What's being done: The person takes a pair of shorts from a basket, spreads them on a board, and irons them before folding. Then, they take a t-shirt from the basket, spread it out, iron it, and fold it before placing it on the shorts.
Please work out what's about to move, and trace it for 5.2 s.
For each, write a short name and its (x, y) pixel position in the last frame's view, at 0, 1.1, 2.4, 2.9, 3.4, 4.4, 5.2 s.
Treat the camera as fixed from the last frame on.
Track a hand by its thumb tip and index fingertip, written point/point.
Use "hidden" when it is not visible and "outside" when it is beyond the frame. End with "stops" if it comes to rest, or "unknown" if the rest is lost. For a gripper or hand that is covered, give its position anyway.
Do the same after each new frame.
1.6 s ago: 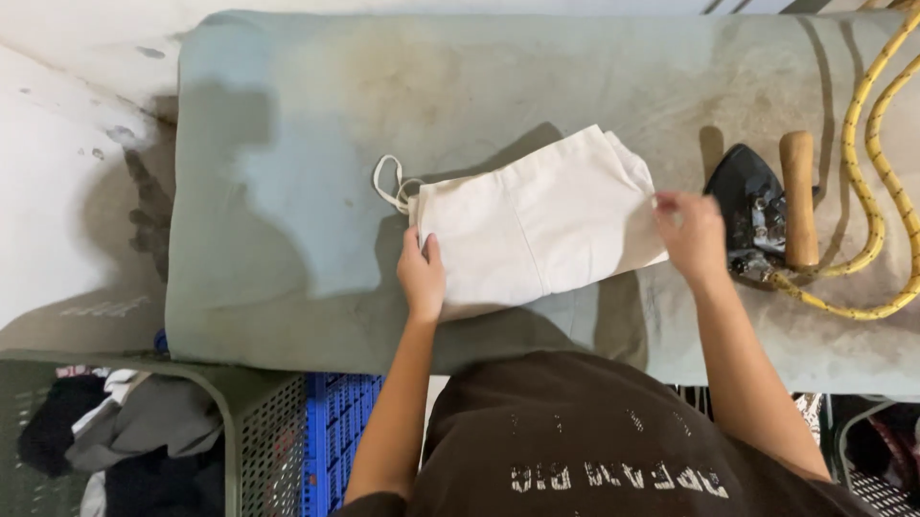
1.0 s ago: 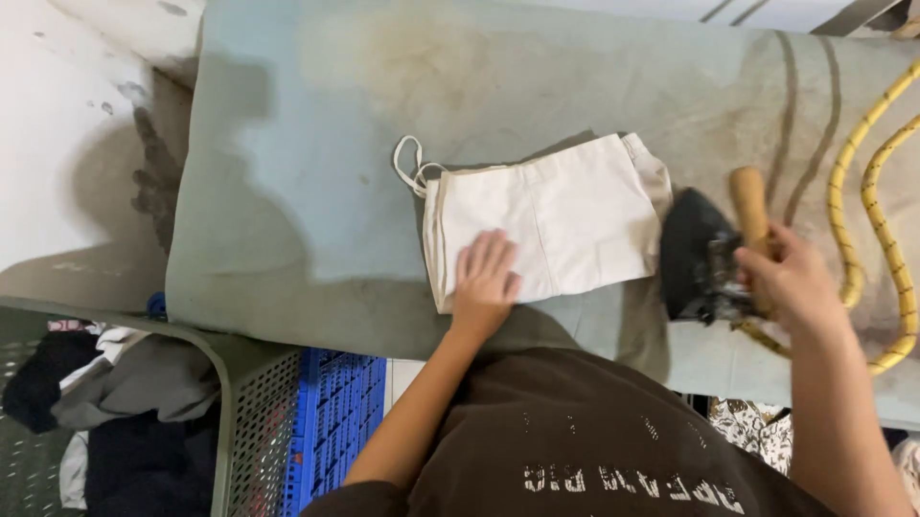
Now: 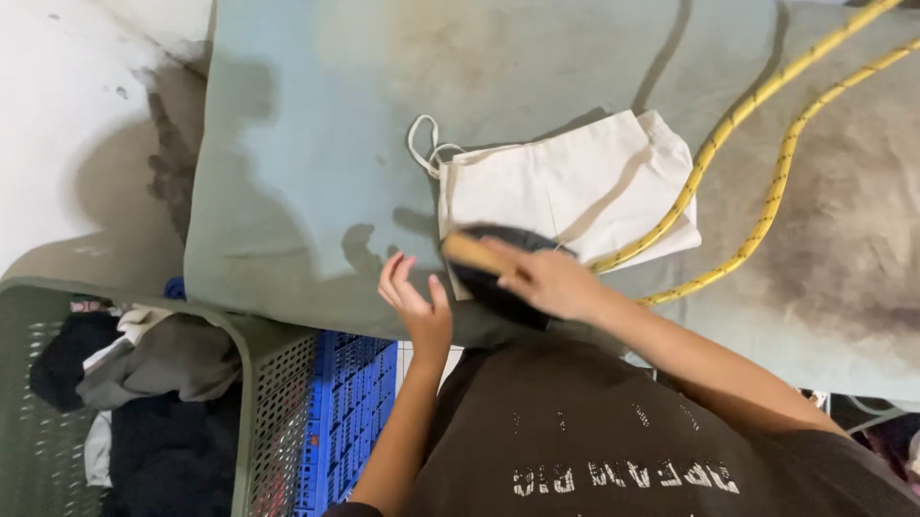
cream drawstring shorts: (563, 197) (562, 212) (550, 220) (550, 220) (539, 230) (266, 0) (289, 51)
black iron with wooden handle: (503, 270) (760, 208) (485, 230) (644, 205) (731, 226) hidden hidden
gray t-shirt: (165, 362) (165, 362) (165, 362) (165, 362) (165, 362) (165, 362) (235, 330)
left hand: (434, 280)/(414, 259) (425, 244)/(426, 236) (453, 275)/(419, 253) (473, 277)/(438, 245) (417, 173)/(395, 158) (274, 158)/(268, 136) (237, 319)/(213, 321)
right hand: (504, 282)/(492, 236) (698, 245)/(690, 224) (518, 242)/(509, 194) (664, 209)/(681, 169) (760, 211)/(805, 172) outside (320, 165)/(295, 133)

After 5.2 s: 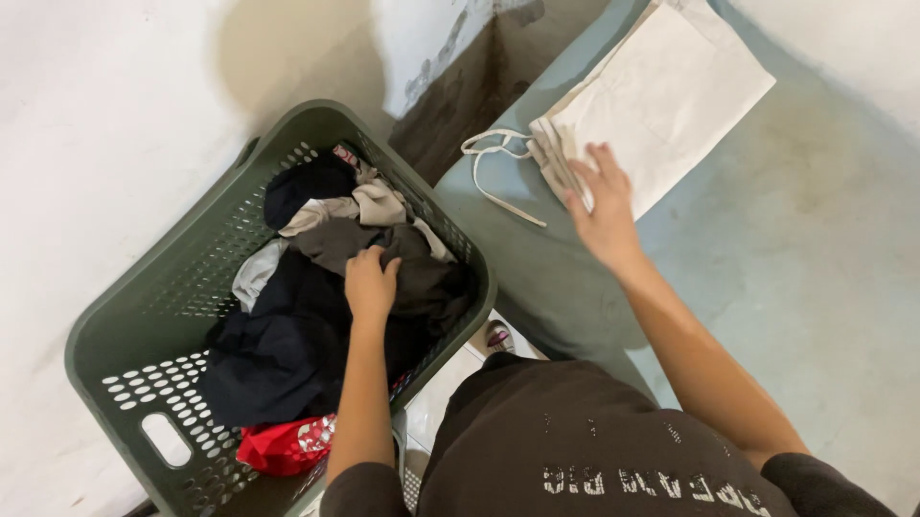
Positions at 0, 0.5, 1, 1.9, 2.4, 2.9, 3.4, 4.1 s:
cream drawstring shorts: (654, 112) (625, 119) stops
gray t-shirt: (391, 266) (436, 162) (664, 268) (820, 294) (772, 292) (736, 273) (773, 286) outside
small black cloth item: hidden hidden (702, 345) (702, 345) (600, 281) hidden hidden hidden
left hand: (397, 258)/(379, 247) (581, 284)/(572, 252) (586, 302)/(581, 254) (829, 285)/(843, 250) (671, 331)/(680, 318) (515, 256)/(497, 223) (680, 344)/(700, 335) (592, 319)/(599, 297)
right hand: (568, 194)/(573, 161) (574, 239)/(577, 194) outside outside (820, 371)/(834, 349) (772, 308)/(797, 290) (854, 378)/(849, 359) outside

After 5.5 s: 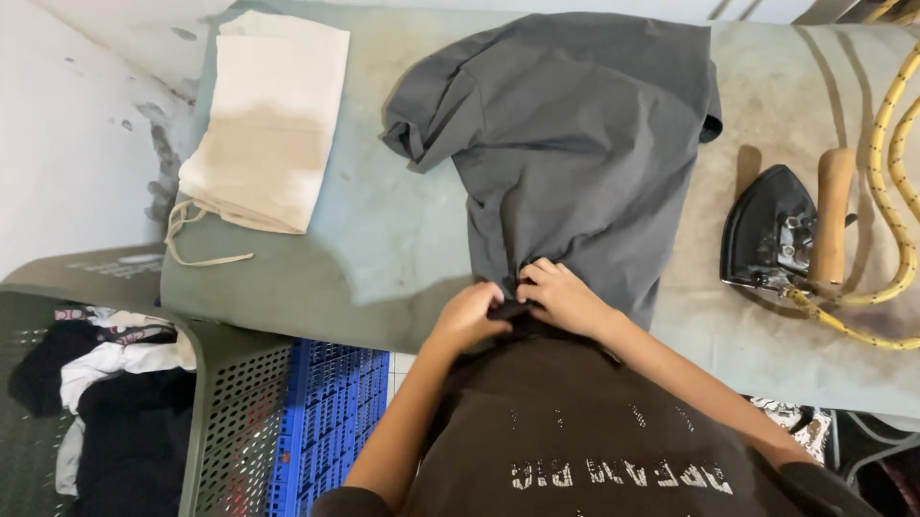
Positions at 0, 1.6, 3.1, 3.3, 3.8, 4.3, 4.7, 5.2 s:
gray t-shirt: (575, 151) (589, 188) (615, 322) (562, 271) (554, 190) (539, 251) (538, 285) (550, 292)
left hand: (506, 323)/(498, 304) (360, 154)/(359, 123) (335, 291)/(349, 266) (363, 222)/(364, 215) (379, 321)/(367, 263) (409, 352)/(410, 326) (414, 300)/(411, 289) (385, 293)/(385, 290)
right hand: (527, 314)/(518, 295) outside (760, 253)/(760, 195) (756, 210)/(809, 121) (769, 227)/(776, 195) (702, 297)/(699, 284) (653, 222)/(665, 215) (722, 250)/(735, 234)

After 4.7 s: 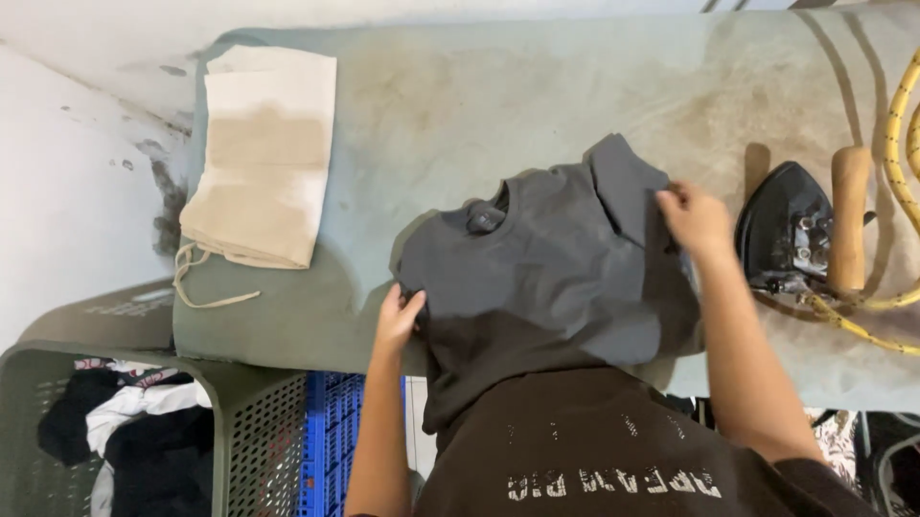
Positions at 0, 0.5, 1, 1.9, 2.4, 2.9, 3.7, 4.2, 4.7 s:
gray t-shirt: (543, 273) (555, 281) (562, 280) (533, 161) (535, 201) (551, 278) (524, 301) (542, 281) (550, 271)
left hand: (422, 294)/(419, 282) (391, 289)/(393, 286) (462, 258)/(456, 229) (377, 165)/(340, 133) (407, 294)/(386, 264) (422, 244)/(408, 229) (360, 331)/(340, 331) (537, 168)/(530, 158) (552, 135)/(544, 137)
right hand: (665, 196)/(678, 187) (742, 221)/(756, 203) (608, 199)/(612, 182) (740, 75)/(780, 20) (697, 251)/(691, 233) (733, 204)/(725, 210) (635, 196)/(629, 186) (618, 207)/(615, 198) (612, 199)/(621, 200)

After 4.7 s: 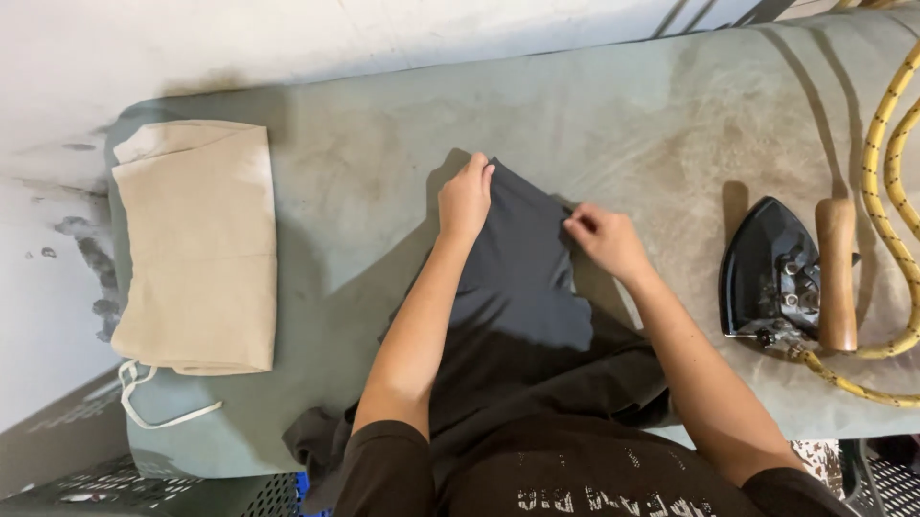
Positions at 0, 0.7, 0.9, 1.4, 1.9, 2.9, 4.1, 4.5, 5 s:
black iron with wooden handle: (785, 273) (785, 273) (759, 282) (523, 263) (436, 356) (705, 258) stops
gray t-shirt: (510, 330) (503, 338) (494, 335) (481, 368) (478, 393) (478, 369) (527, 354) (537, 323) (526, 318)
left hand: (491, 165)/(482, 167) (418, 258)/(406, 267) (407, 281)/(400, 290) (411, 302)/(405, 298) (323, 345)/(325, 345) (257, 431)/(243, 424) (500, 243)/(492, 217) (489, 252)/(475, 227) (456, 218)/(441, 219)
right hand: (565, 228)/(574, 225) (747, 245)/(788, 218) (785, 275)/(820, 274) (559, 229)/(561, 197) (443, 340)/(424, 292) (421, 321)/(393, 288) (541, 212)/(513, 184) (526, 153)/(519, 150) (511, 149)/(507, 136)

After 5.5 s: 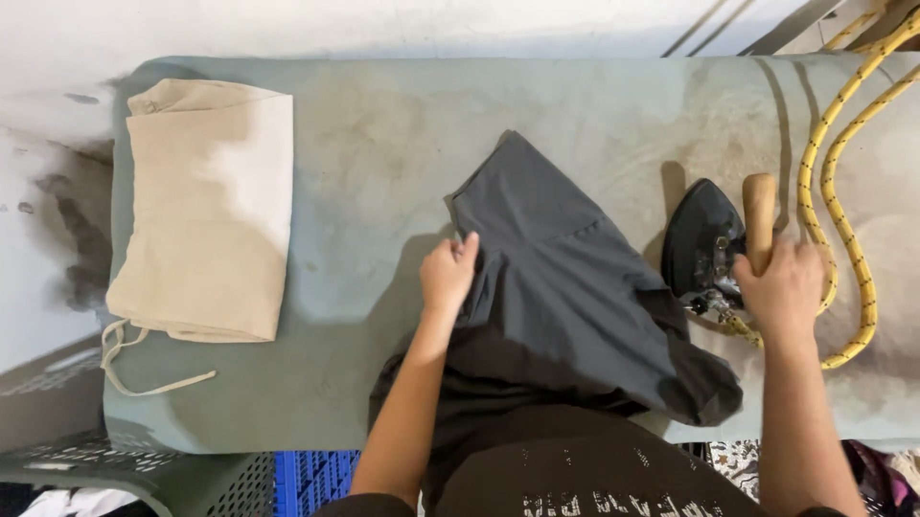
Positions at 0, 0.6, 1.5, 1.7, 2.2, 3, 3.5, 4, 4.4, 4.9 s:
black iron with wooden handle: (716, 248) (585, 202) (711, 253) (755, 279) (765, 287) stops
gray t-shirt: (553, 294) (541, 319) (547, 308) (542, 310) (542, 317) (472, 260) (500, 290) (485, 330) (488, 350) (532, 334)
left hand: (474, 235)/(461, 252) (481, 323)/(454, 311) (395, 356)/(382, 360) (394, 360)/(376, 365) (338, 334)/(336, 336) (329, 394)/(312, 375) (366, 440)/(343, 392) (361, 497)/(351, 464) (338, 505)/(319, 515) outside/(382, 495)
right hand: (738, 254)/(776, 224) (613, 197)/(608, 169) (729, 241)/(735, 221) (763, 253)/(794, 219) (637, 120)/(638, 98) (622, 389)/(618, 317) (683, 378)/(682, 355) (776, 336)/(785, 348) (750, 429)/(754, 400) (713, 462)/(694, 447)

